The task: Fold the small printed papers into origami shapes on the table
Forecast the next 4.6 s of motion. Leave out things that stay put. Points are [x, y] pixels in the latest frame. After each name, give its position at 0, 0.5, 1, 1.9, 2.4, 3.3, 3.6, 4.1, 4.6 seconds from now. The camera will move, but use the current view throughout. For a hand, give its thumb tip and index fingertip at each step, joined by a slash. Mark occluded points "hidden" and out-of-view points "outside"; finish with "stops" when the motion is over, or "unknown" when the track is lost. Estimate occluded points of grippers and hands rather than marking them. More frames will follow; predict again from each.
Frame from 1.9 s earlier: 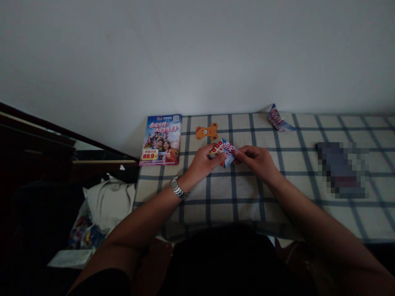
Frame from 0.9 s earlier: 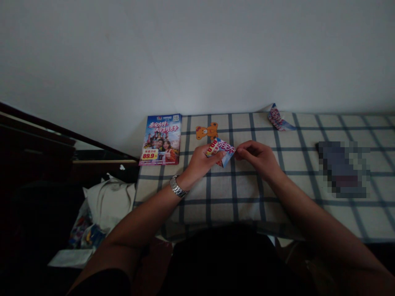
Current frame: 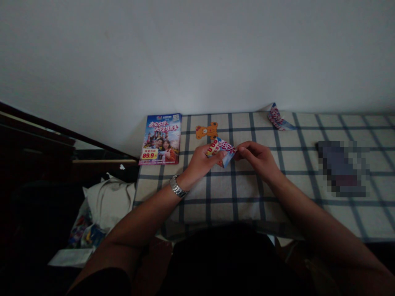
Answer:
left hand: [228, 152]/[225, 155] [229, 153]/[226, 154] [228, 152]/[225, 155] [228, 154]/[223, 157] [225, 152]/[221, 147] [217, 154]/[222, 150] [221, 160]/[225, 153] stops
right hand: [238, 149]/[237, 153] [238, 149]/[235, 155] [235, 152]/[234, 155] [232, 154]/[233, 153] [237, 150]/[238, 150] [236, 156]/[231, 151] [234, 159]/[229, 153] [233, 161]/[228, 155] [233, 160]/[230, 159]

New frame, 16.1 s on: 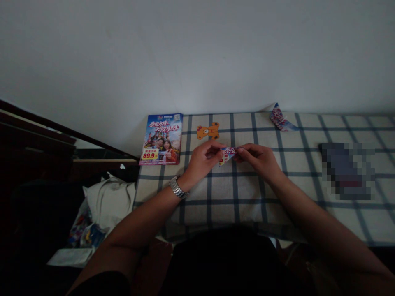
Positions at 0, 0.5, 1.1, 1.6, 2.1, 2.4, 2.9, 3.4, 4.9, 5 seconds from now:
right hand: [238, 151]/[235, 153] [239, 150]/[238, 150] [241, 149]/[238, 151] [237, 152]/[238, 154] [236, 151]/[237, 155] [234, 155]/[234, 156] [233, 156]/[237, 159] [231, 158]/[232, 159] stops

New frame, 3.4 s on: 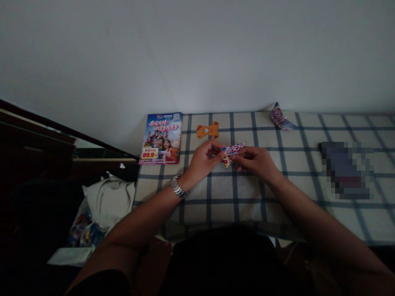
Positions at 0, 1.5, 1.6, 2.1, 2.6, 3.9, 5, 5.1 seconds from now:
right hand: [231, 158]/[231, 158] [231, 158]/[233, 162] [231, 158]/[233, 161] [229, 161]/[231, 167] [233, 156]/[234, 160] [234, 153]/[233, 158] [238, 149]/[237, 151] [239, 149]/[239, 151]

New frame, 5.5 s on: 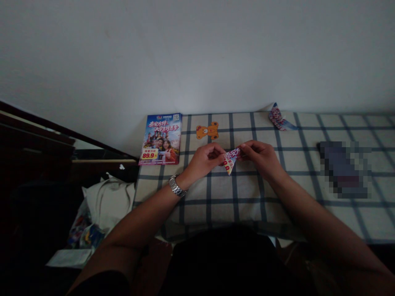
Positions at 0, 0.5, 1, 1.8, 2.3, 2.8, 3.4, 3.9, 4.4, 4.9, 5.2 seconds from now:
partly folded colorful printed paper: [230, 159] [230, 159] [230, 160] [231, 156] [231, 157] [228, 153] [226, 149] [225, 148] [229, 153] stops
left hand: [229, 156]/[225, 157] [230, 156]/[224, 156] [230, 157]/[225, 157] [228, 155]/[224, 154] [231, 159]/[227, 156] [229, 156]/[224, 154] [225, 152]/[221, 151] [226, 152]/[221, 151] [230, 156]/[225, 154] [228, 156]/[226, 150] [230, 157]/[230, 150]
right hand: [241, 145]/[240, 150] [235, 152]/[236, 158] [240, 148]/[239, 151] [230, 159]/[231, 163] [231, 159]/[234, 165] [230, 161]/[231, 167] [231, 163]/[229, 165] [231, 162]/[230, 165] [233, 156]/[232, 157] [233, 155]/[234, 158] [233, 153]/[235, 157]

